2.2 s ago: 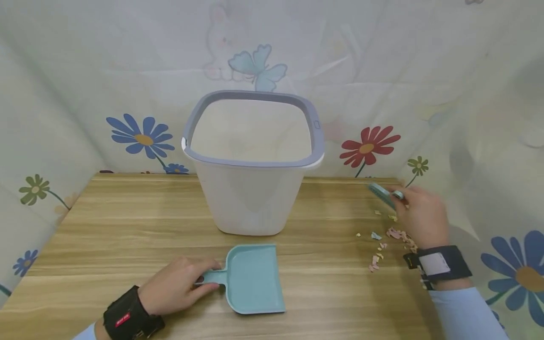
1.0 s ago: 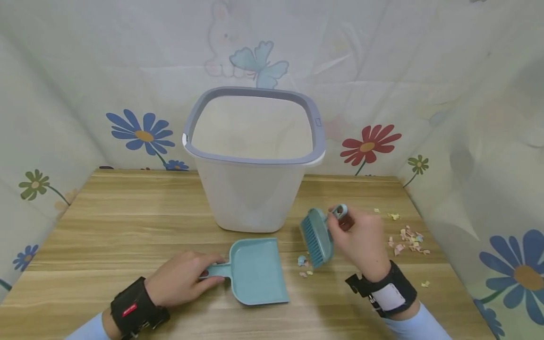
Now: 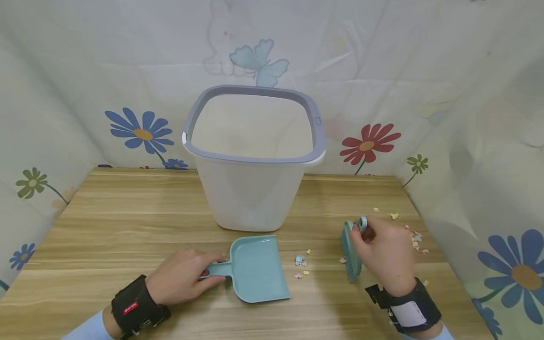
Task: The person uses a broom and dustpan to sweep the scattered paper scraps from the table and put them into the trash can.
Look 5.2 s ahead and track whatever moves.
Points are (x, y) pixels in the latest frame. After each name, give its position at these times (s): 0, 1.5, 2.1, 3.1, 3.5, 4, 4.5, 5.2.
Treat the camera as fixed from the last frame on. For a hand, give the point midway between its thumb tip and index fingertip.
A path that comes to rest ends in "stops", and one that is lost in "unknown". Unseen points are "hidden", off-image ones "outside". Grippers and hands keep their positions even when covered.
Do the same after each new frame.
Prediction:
teal hand brush: (351, 249) (300, 254) (301, 256) (296, 252) (302, 250) (297, 262) (301, 257) (306, 257)
cluster of pastel paper scraps: (301, 264) (273, 272) (272, 273) (265, 282) (262, 278) (262, 278) (262, 278) (261, 269)
right hand: (359, 228) (309, 228) (309, 233) (311, 227) (317, 225) (303, 239) (312, 230) (315, 228)

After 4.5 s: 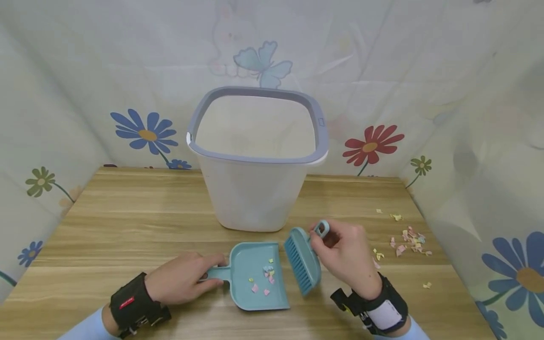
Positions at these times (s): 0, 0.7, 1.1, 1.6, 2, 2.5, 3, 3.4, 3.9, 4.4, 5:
teal dustpan: (257, 276) (253, 268) (256, 255) (259, 221) (252, 156) (240, 95) (250, 103) (241, 88) (224, 111) (246, 213) (260, 266)
teal hand brush: (303, 258) (308, 258) (313, 261) (320, 267) (316, 264) stops
cluster of pastel paper scraps: (265, 278) (264, 269) (269, 257) (277, 223) (244, 195) (240, 134) (239, 131) hidden hidden hidden hidden
left hand: (233, 273) (228, 262) (224, 251) (214, 219) (207, 166) (203, 117) (213, 118) (203, 115) (183, 141) (196, 219) (227, 265)
right hand: (315, 231) (318, 229) (321, 236) (324, 240) stops

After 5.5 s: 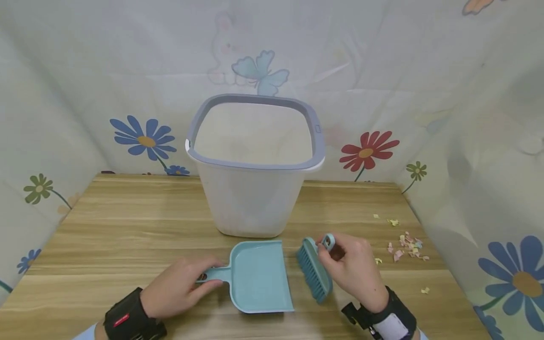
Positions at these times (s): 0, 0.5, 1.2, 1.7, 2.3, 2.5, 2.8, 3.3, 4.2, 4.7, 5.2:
teal hand brush: (315, 267) (354, 245) (451, 288) (404, 262) (335, 249) (321, 248) (327, 226) (316, 243) (387, 219) (365, 228) (321, 240)
cluster of pastel paper scraps: (388, 257) (388, 257) (388, 257) (382, 260) (328, 254) (313, 256) (312, 256) (314, 262) (317, 266) stops
right hand: (322, 244) (368, 226) (470, 265) (410, 243) (339, 228) (327, 225) (334, 215) (334, 249) (397, 206) (371, 222) (326, 241)

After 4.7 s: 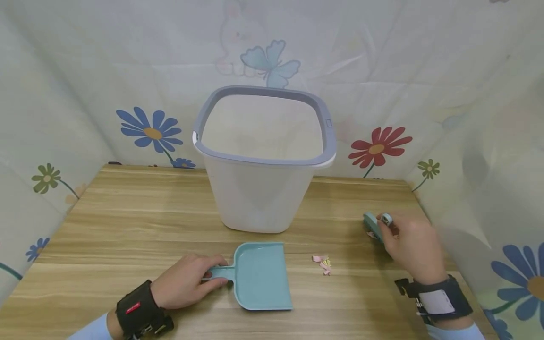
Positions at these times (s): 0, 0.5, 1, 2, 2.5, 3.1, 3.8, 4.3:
teal hand brush: (374, 227) (329, 238) (293, 260) (308, 246) (312, 254) (302, 256) (304, 258) (317, 258)
cluster of pastel paper scraps: (324, 263) (324, 264) (279, 271) (260, 277) (256, 273) (257, 273) (257, 276) (253, 271)
right hand: (380, 221) (335, 239) (307, 236) (327, 220) (321, 230) (314, 230) (319, 227) (328, 227)

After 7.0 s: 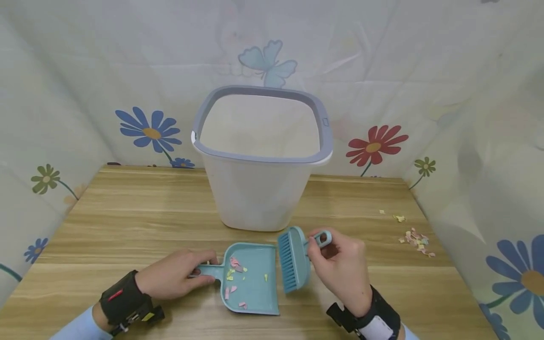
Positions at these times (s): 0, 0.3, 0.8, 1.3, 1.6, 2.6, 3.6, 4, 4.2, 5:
teal dustpan: (249, 278) (249, 274) (228, 257) (213, 212) (218, 152) (255, 102) (239, 158) (248, 223) (251, 245) (253, 268)
teal hand brush: (295, 258) (307, 254) (327, 261) (330, 265) (329, 265) (329, 265) (330, 264) (330, 264) (330, 265) (397, 229)
cluster of pastel paper scraps: (234, 279) (234, 275) (210, 257) (191, 216) (193, 161) (246, 133) hidden hidden hidden hidden
left hand: (224, 273) (222, 269) (191, 249) (161, 207) (165, 157) (219, 119) (187, 175) (202, 230) (213, 247) (230, 262)
right hand: (315, 236) (327, 234) (344, 238) (343, 240) (341, 239) (342, 239) (342, 239) (342, 239) (343, 239) (412, 220)

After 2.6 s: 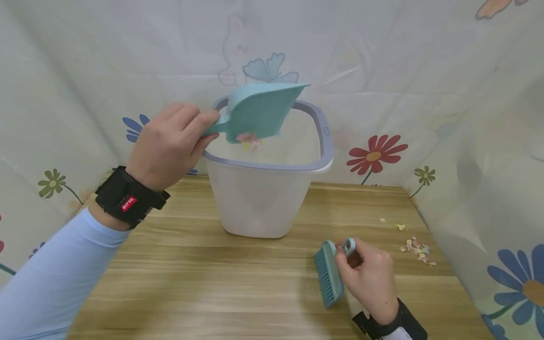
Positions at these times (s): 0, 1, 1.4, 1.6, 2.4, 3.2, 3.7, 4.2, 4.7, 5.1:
teal dustpan: (258, 111) (242, 165) (250, 229) (252, 251) (254, 275) (253, 276) (253, 275) (254, 276) stops
teal hand brush: (330, 272) (330, 272) (330, 272) (330, 272) (397, 237) (421, 246) (350, 243) (317, 242) (323, 240) (313, 267)
cluster of pastel paper scraps: (417, 249) (417, 249) (417, 249) (417, 249) hidden (411, 248) (345, 241) (314, 248) (319, 253) (312, 259)
left hand: (222, 128) (191, 182) (204, 236) (214, 253) (231, 269) (229, 272) (230, 270) (232, 270) stops
right hand: (342, 246) (343, 246) (343, 246) (343, 246) (412, 227) (426, 244) (359, 248) (329, 249) (340, 254) (331, 281)

